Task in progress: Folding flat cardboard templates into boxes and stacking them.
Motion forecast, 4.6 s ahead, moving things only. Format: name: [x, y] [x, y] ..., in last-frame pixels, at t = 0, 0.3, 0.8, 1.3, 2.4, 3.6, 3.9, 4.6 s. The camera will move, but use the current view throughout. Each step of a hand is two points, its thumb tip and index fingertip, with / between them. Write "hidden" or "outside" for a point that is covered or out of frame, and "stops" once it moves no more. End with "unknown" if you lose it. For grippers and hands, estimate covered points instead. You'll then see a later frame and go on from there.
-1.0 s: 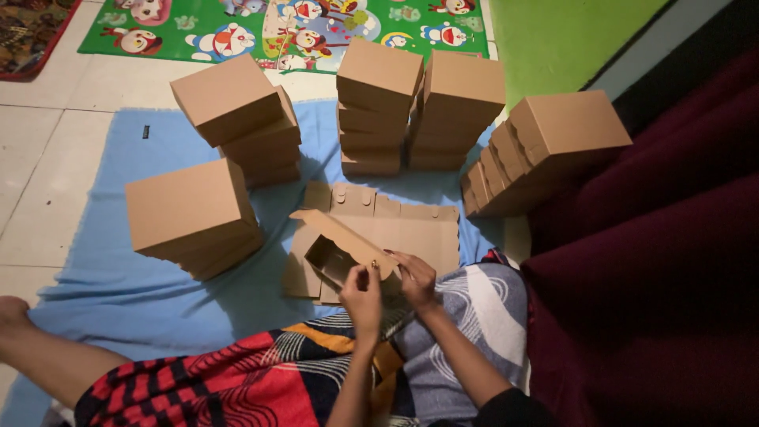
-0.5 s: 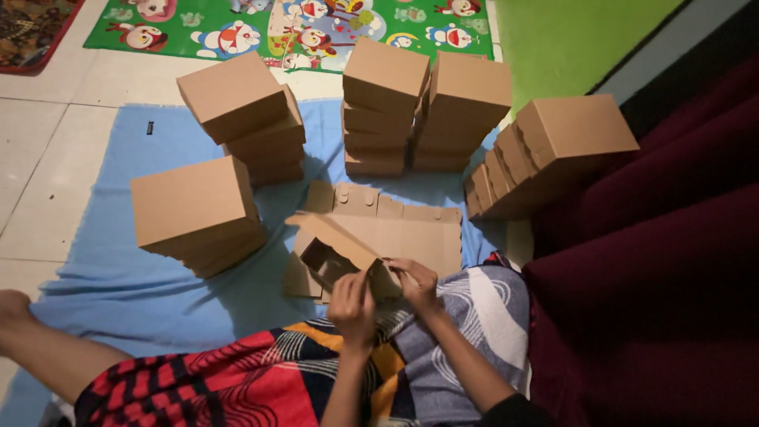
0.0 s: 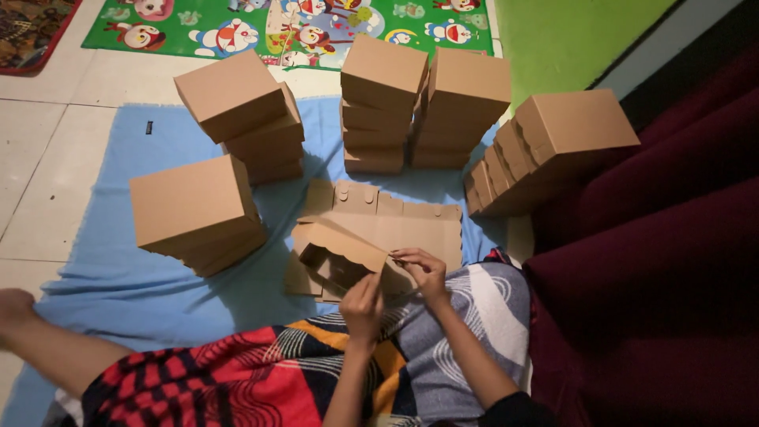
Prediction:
left hand: [377, 282]/[380, 273] [375, 283]/[381, 270] [380, 285]/[385, 271] [398, 286]/[394, 269] [387, 285]/[382, 269] [376, 287]/[381, 269] [380, 284]/[383, 267] [376, 279]/[377, 275]
right hand: [400, 259]/[398, 261] [396, 265]/[396, 266] [390, 273]/[391, 271] [394, 273]/[397, 271] [392, 270]/[392, 270] [392, 272]/[395, 274] [393, 272]/[395, 273] [386, 274]/[388, 275]

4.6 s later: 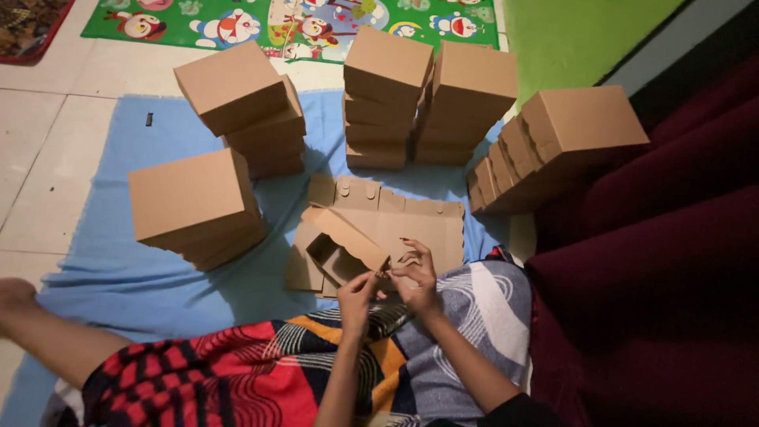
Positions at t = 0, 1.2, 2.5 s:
partly folded brown cardboard box: [347, 253] [369, 266] [392, 264]
left hand: [377, 275]/[379, 272] [343, 282]/[315, 267] [349, 287]/[354, 282]
right hand: [388, 271]/[390, 272] [416, 239]/[416, 233] [380, 284]/[384, 273]

